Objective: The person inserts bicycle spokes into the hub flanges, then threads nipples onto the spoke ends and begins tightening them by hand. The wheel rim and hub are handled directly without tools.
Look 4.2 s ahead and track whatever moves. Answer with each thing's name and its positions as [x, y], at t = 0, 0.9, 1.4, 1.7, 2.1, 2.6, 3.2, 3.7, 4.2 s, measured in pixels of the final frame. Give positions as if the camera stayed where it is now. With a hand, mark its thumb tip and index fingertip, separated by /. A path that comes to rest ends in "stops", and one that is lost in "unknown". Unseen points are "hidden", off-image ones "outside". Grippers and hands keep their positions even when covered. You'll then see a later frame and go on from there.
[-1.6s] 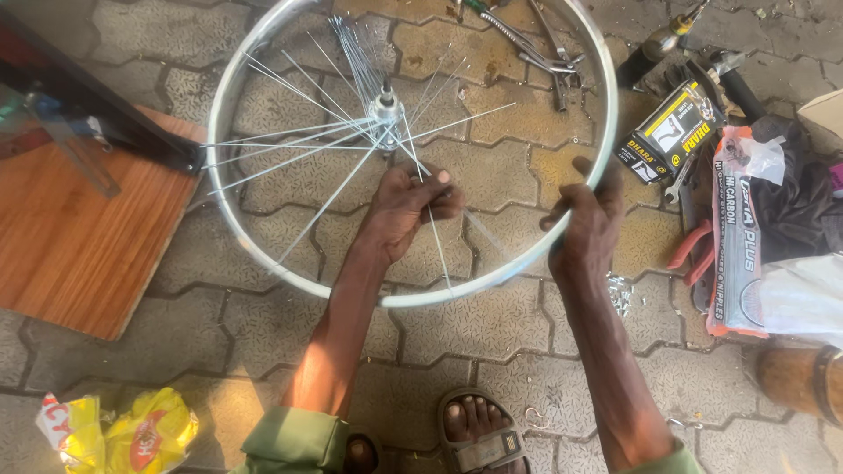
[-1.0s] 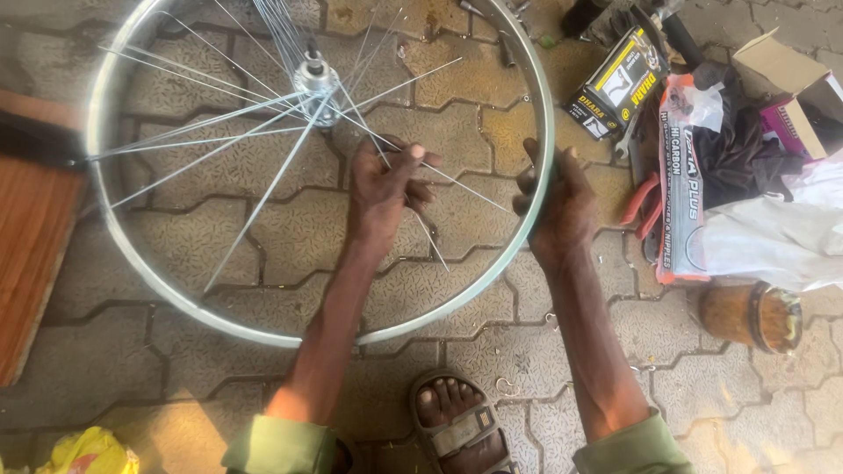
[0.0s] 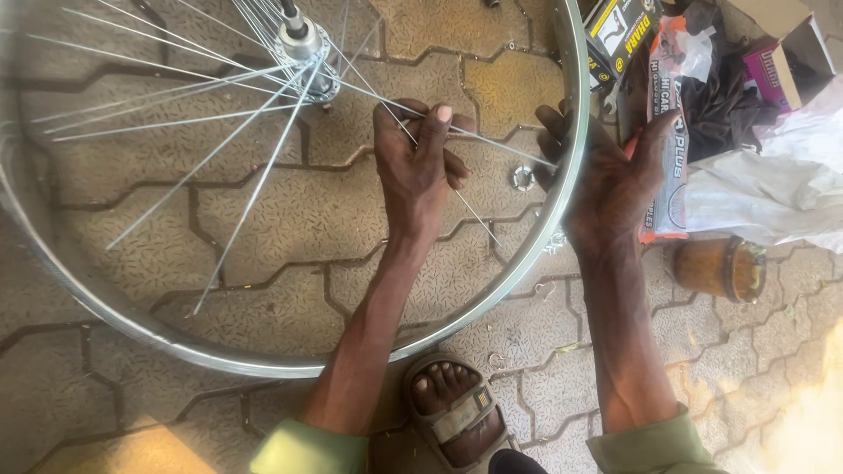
silver bicycle wheel rim: [287, 132] [285, 128] [284, 130] [284, 134] [285, 133] [273, 130] [274, 129] [276, 136] [269, 124]
left hand: [438, 106]/[422, 109] [450, 89]/[435, 97] [451, 75]/[436, 87] [451, 70]/[436, 80] [450, 76]/[442, 82] [437, 73]/[442, 75] [502, 138]/[500, 152] [506, 131]/[508, 149] [533, 137]/[526, 158]
right hand: [678, 123]/[560, 111] [673, 135]/[568, 112] [659, 142]/[569, 112] [658, 143]/[573, 114] [621, 129]/[575, 108] [566, 100]/[569, 88] [561, 98]/[566, 89] [571, 98]/[575, 85] [566, 116]/[571, 76]

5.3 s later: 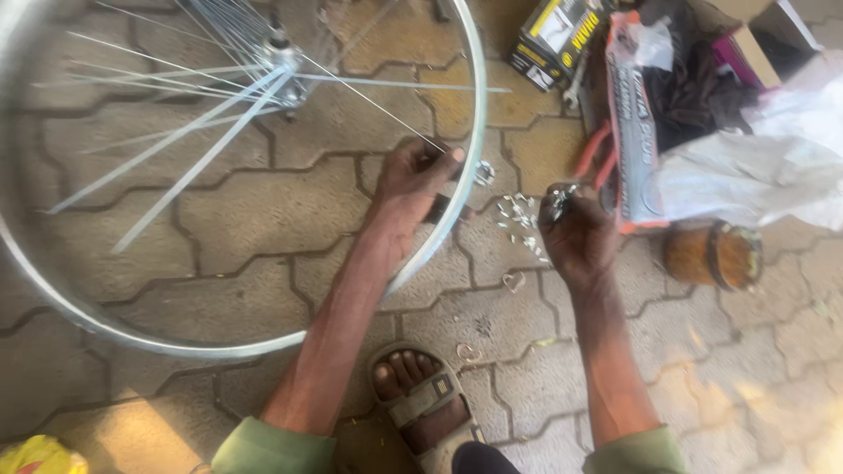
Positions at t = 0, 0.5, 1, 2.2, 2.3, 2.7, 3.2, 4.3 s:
handful of silver spoke nipples: [560, 203] [526, 123] [524, 123] [525, 113] [523, 116] [521, 122] [524, 141] [497, 217]
right hand: [571, 195]/[571, 186] [521, 98]/[523, 89] [516, 101]/[517, 92] [517, 74]/[501, 86] [510, 77]/[497, 82] [532, 59]/[494, 83] [523, 107]/[509, 110] [495, 180]/[491, 180]

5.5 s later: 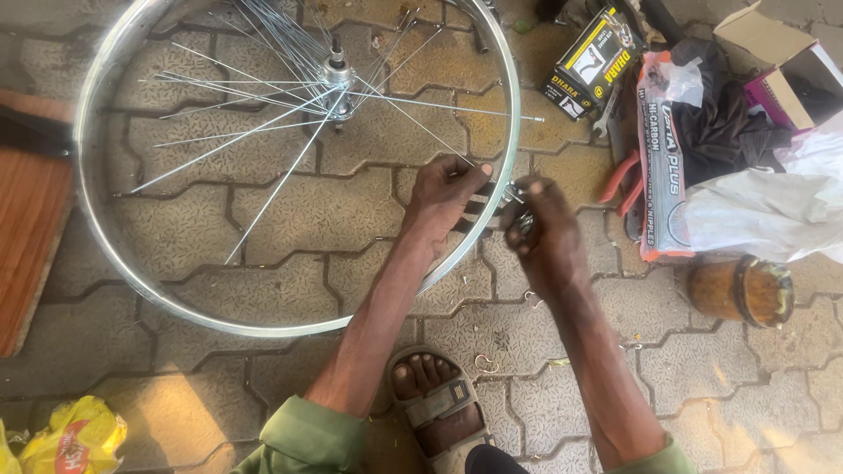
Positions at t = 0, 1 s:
silver bicycle wheel rim: [296, 145] [326, 138]
handful of silver spoke nipples: [523, 224] [491, 250]
left hand: [486, 173]/[480, 181] [379, 122]/[361, 76]
right hand: [544, 186]/[519, 187] [476, 223]/[472, 213]

